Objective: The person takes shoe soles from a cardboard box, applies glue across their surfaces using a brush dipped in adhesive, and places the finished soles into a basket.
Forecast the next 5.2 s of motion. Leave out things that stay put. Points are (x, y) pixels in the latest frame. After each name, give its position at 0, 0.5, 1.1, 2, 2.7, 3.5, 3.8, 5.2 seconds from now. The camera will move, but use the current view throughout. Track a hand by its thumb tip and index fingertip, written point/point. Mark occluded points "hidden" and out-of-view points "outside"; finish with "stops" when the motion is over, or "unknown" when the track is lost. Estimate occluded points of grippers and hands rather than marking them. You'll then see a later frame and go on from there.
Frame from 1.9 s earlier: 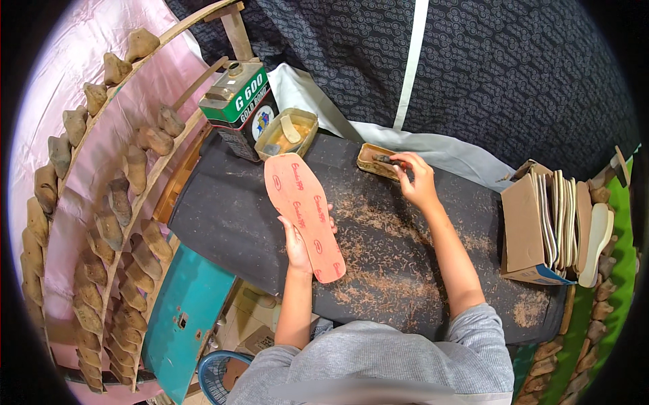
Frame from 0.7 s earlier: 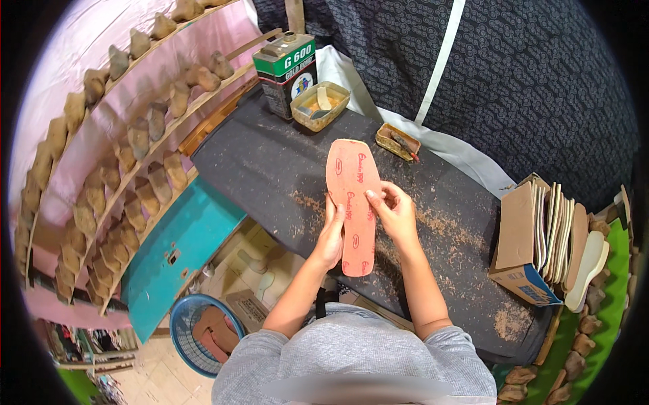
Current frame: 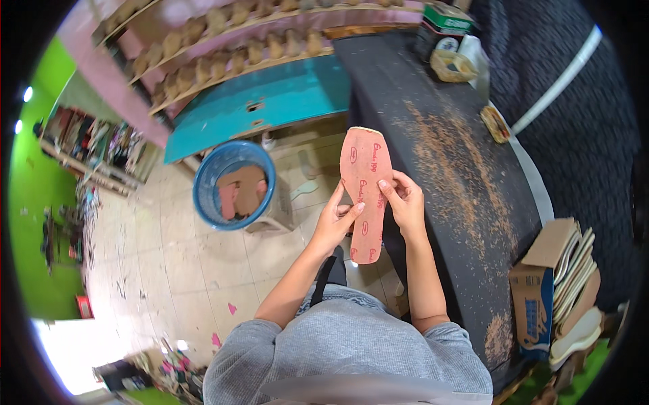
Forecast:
pink printed insole: (367, 194) (273, 200) (194, 178) (240, 197) (240, 193) (240, 193) (240, 193) hidden
left hand: (362, 204)/(344, 178) (270, 213)/(256, 195) (195, 192)/(191, 186) (236, 202)/(222, 196) (203, 188)/(200, 190) (292, 195)/(289, 190) (381, 248)/(377, 240) (513, 261)/(510, 258)
right hand: (382, 180)/(382, 173) (280, 184)/(281, 175) (205, 207)/(211, 178) (257, 204)/(253, 188) (235, 173)/(235, 168) (357, 303)/(362, 304) (422, 351)/(428, 352) (562, 309)/(575, 316)

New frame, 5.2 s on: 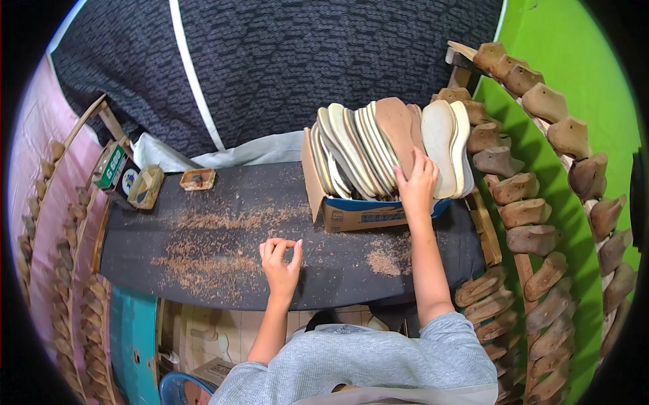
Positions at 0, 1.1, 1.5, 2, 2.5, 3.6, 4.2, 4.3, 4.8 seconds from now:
plain brown sole: (398, 132) (158, 233) (152, 234) (149, 228) (153, 224) (147, 218) (141, 215) stops
red-handled glue brush: (199, 180) (199, 180) (199, 180) (198, 179) (158, 198) (152, 223) (155, 234) stops
left hand: (298, 245)/(293, 248) (154, 246)/(180, 225) (144, 244)/(166, 228) (148, 237)/(173, 228) (156, 230)/(182, 224) (144, 223)/(172, 216) (142, 220)/(163, 210) stops
right hand: (398, 169)/(416, 149) (201, 273)/(191, 251) (204, 215)/(207, 193) (201, 180)/(197, 174) (168, 210)/(156, 199) (161, 237)/(151, 224) (164, 250)/(153, 238) stops

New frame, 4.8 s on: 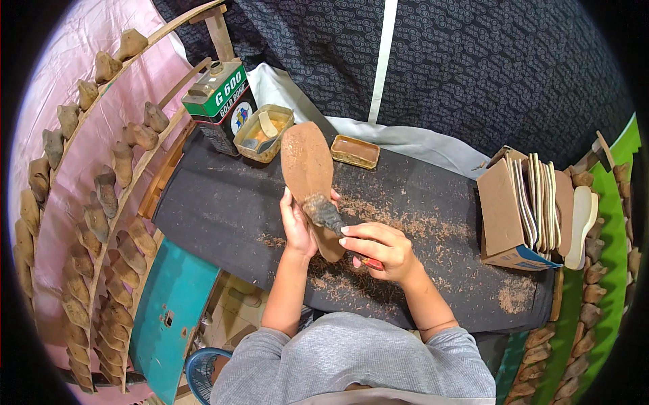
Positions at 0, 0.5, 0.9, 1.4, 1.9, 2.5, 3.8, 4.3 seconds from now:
plain brown sole: (312, 188) (304, 181) (300, 177) (301, 172) (314, 175) (300, 180) (339, 206) (311, 194)
red-handled glue brush: (342, 231) (348, 243) (346, 242) (360, 243) (363, 238) (367, 257) (391, 198) (354, 242)
left hand: (283, 188)/(324, 183) (272, 182)/(317, 173) (266, 173)/(310, 161) (263, 168)/(310, 155) (280, 177)/(326, 167) (265, 179)/(311, 165) (304, 195)/(351, 201) (279, 188)/(323, 186)
right hand: (351, 258)/(346, 241) (357, 266)/(353, 250) (358, 267)/(351, 251) (366, 272)/(364, 254) (367, 262)/(369, 246) (374, 273)/(370, 260) (391, 214)/(395, 200) (360, 260)/(357, 247)

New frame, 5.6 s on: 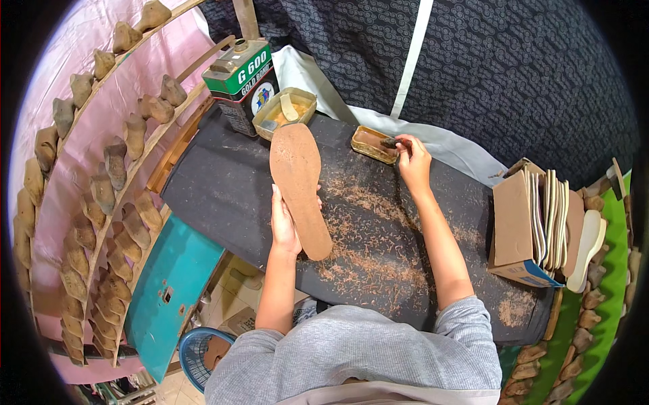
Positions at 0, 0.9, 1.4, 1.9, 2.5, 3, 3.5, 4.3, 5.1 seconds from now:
plain brown sole: (299, 190) (318, 191) (329, 193) (328, 189) (320, 186) (307, 176) (308, 171) (325, 183) (342, 199)
red-handled glue brush: (396, 145) (396, 142) (374, 197) (366, 215) (365, 225) (366, 246) (372, 251) (378, 241) (409, 190)
left hand: (272, 185)/(305, 175) (289, 183)/(325, 177) (300, 187)/(335, 182) (298, 183)/(331, 173) (291, 182)/(322, 169) (278, 172)/(311, 159) (276, 170)/(310, 154) (293, 180)/(332, 170) (309, 191)/(346, 192)
right hand: (402, 144)/(400, 139) (407, 149)/(406, 139) (384, 206)/(380, 193) (371, 234)/(367, 218) (369, 245)/(366, 230) (374, 261)/(371, 249) (380, 265)/(374, 255) (384, 259)/(383, 249) (409, 205)/(412, 193)

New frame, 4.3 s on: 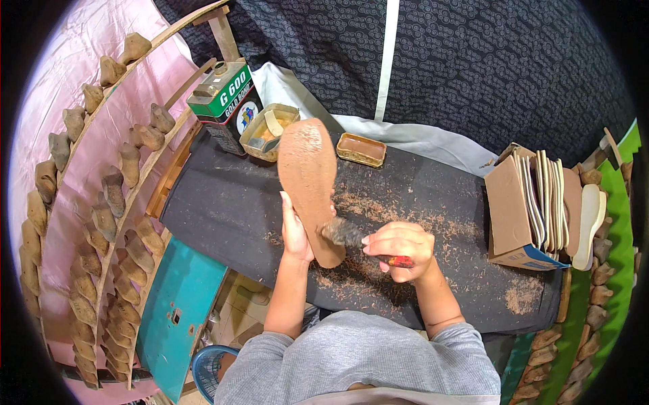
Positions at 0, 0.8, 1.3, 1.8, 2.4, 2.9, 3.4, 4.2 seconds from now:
plain brown sole: (311, 192) (330, 206) (327, 204) (317, 195) (287, 175) (318, 195) (327, 196) (299, 184)
red-handled glue brush: (364, 243) (389, 190) (372, 193) (365, 202) (370, 238) (369, 195) (388, 176) (347, 262)
left hand: (280, 193)/(317, 180) (297, 202)/(333, 199) (297, 198)/(330, 192) (288, 192)/(323, 187) (259, 177)/(287, 163) (290, 191)/(324, 184) (296, 193)/(332, 189) (271, 181)/(303, 174)
right hand: (373, 261)/(369, 251) (391, 205)/(391, 193) (377, 209)/(373, 199) (369, 221)/(366, 211) (379, 249)/(376, 241) (372, 210)/(371, 200) (389, 194)/(388, 183) (360, 269)/(351, 263)

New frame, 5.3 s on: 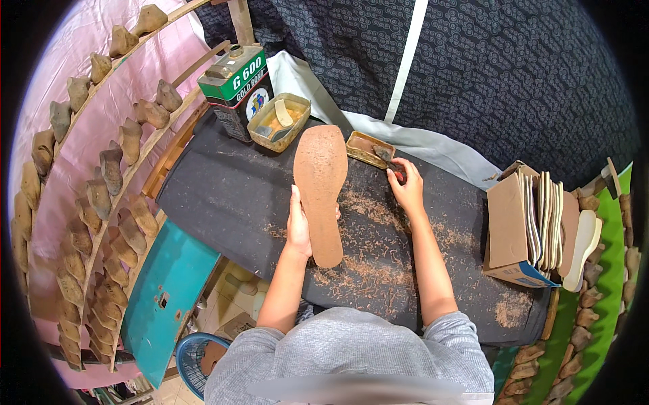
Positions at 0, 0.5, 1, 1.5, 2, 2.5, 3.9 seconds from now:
plain brown sole: (320, 194) (360, 219) (356, 259) (306, 363) (246, 398) (213, 399) (237, 372)
red-handled glue brush: (390, 165) (375, 152) (375, 152) (375, 152) (375, 152) (375, 152) hidden
left hand: (290, 187)/(328, 187) (329, 211)/(361, 212) (339, 297)/(331, 272) (308, 388)/(295, 378) outside outside (235, 382)/(223, 373)
right hand: (391, 170)/(395, 161) (380, 201)/(379, 187) (381, 243)/(377, 225) (318, 355)/(309, 336) (247, 395)/(242, 388) (218, 401)/(214, 390) (244, 365)/(238, 358)

